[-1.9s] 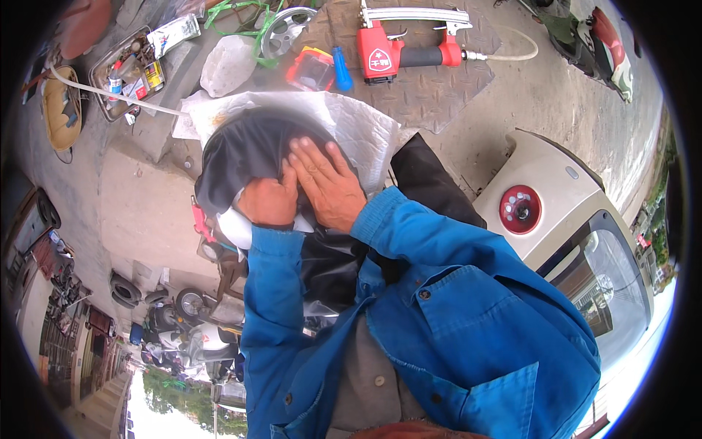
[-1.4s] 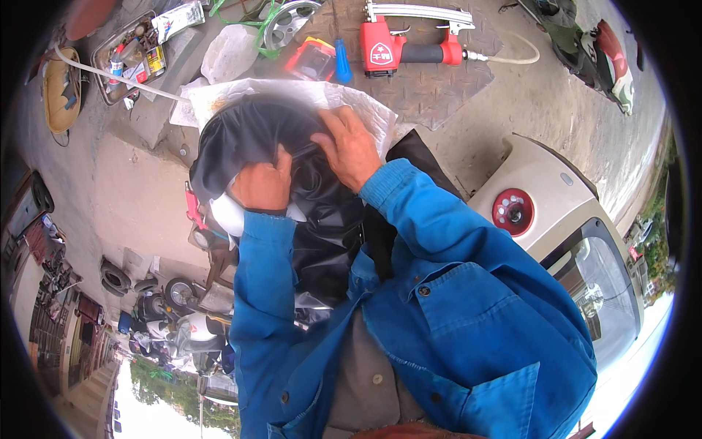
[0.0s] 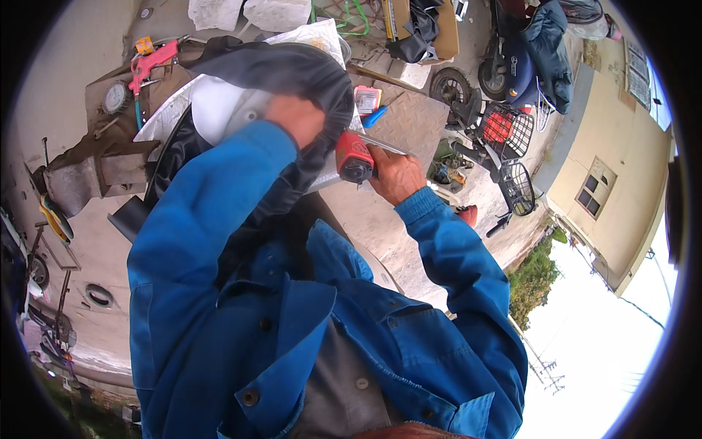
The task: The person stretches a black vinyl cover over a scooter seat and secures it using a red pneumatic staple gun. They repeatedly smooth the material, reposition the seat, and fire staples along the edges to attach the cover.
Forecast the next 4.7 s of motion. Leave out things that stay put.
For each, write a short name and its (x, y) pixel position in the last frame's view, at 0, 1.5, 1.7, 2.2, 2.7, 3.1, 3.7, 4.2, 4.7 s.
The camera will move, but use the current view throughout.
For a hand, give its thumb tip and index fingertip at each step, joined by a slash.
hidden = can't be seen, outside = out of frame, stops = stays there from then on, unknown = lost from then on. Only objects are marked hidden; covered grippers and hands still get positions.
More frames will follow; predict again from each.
red pneumatic staple gun: (362, 157) (359, 164) (356, 158) (341, 149) (366, 174) (349, 165) (348, 159) (348, 168) (337, 157)
left hand: (312, 123)/(307, 126) (320, 122)/(318, 124) stops
right hand: (367, 168)/(369, 150) (368, 178)/(367, 158) (367, 174)/(368, 157) (361, 160)/(363, 157) (374, 188)/(375, 168) (359, 177)/(362, 164) (359, 175)/(363, 165) (359, 182)/(361, 169) (356, 172)/(358, 167)

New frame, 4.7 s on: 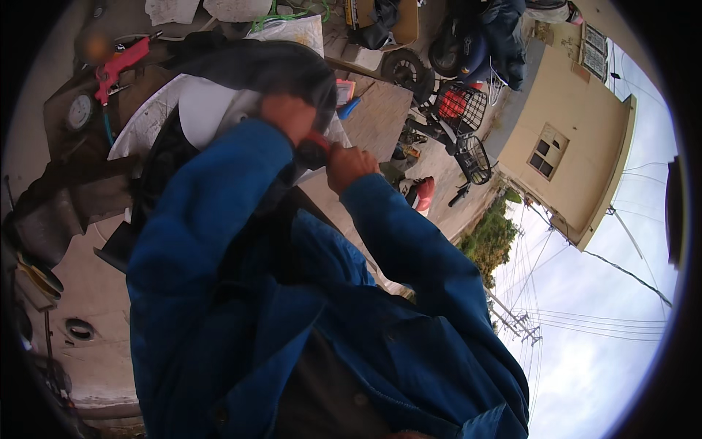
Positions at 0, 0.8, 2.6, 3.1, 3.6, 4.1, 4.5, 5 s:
scooter seat with black vinyl cover: (235, 115) (232, 114) (235, 109) (274, 132) (261, 127) (284, 157) (255, 147) (263, 159)
red pneumatic staple gun: (316, 150) (339, 135) (374, 138) (363, 132) (375, 141) stops
left hand: (303, 117)/(298, 121) (298, 122)/(292, 123) (309, 114)/(294, 116) (312, 125)/(317, 96) (297, 117)/(293, 108) (284, 103)/(285, 79) (281, 100)/(242, 119) (281, 147)/(271, 108)
right hand: (336, 164)/(336, 158) (354, 137)/(353, 130) (376, 154)/(383, 123) (356, 144)/(366, 124) (351, 156)/(376, 140) (318, 127)/(333, 104) (300, 105)/(310, 85) (305, 112)/(309, 95)

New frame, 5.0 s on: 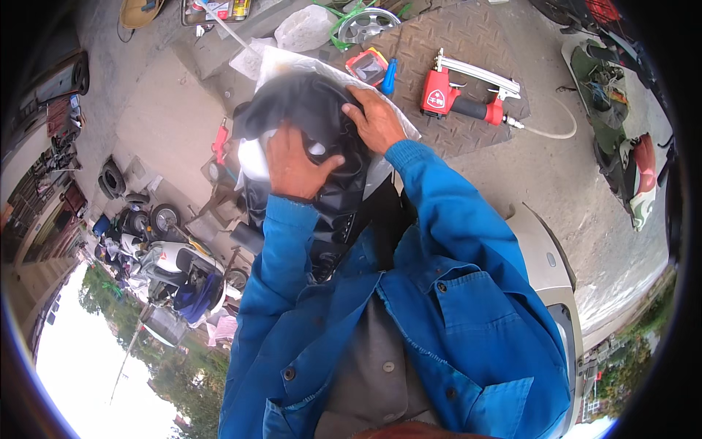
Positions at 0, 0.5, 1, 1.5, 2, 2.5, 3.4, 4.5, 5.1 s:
scooter seat with black vinyl cover: (313, 170) (310, 177) (303, 164) (310, 168) (311, 148) (271, 172) (276, 210) (289, 166) (274, 187)
left hand: (332, 152)/(300, 128) (294, 114)/(275, 110) (247, 90)/(250, 103) (332, 126)/(288, 107) (330, 130)/(289, 117) (253, 214)/(253, 184) (234, 210)/(246, 181) (231, 154)/(260, 132) (234, 196)/(250, 170)
right hand: (346, 109)/(351, 88) (351, 176)/(370, 139) (349, 124)/(353, 88) (351, 164)/(375, 137) (349, 167)/(364, 139) (329, 208)/(344, 173) (313, 211)/(292, 176) (302, 147)/(294, 99) (308, 182)/(318, 115)

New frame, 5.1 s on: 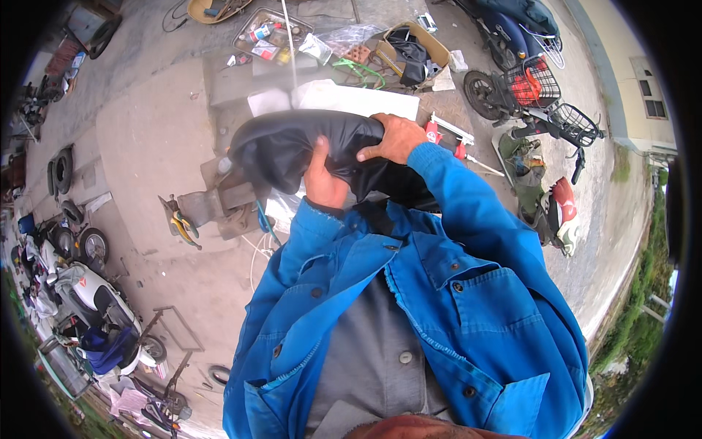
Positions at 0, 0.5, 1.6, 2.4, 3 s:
scooter seat with black vinyl cover: (335, 154) (334, 154) (333, 153) (336, 180) (329, 174)
left hand: (316, 138)/(333, 127) (320, 148)/(333, 133) (323, 133)/(320, 148) (351, 137)/(334, 150) (337, 150)/(325, 159)
right hand: (362, 156)/(375, 119) (363, 155)/(377, 120) (365, 144)/(365, 111) (373, 162)/(378, 151) (345, 134)/(347, 134)

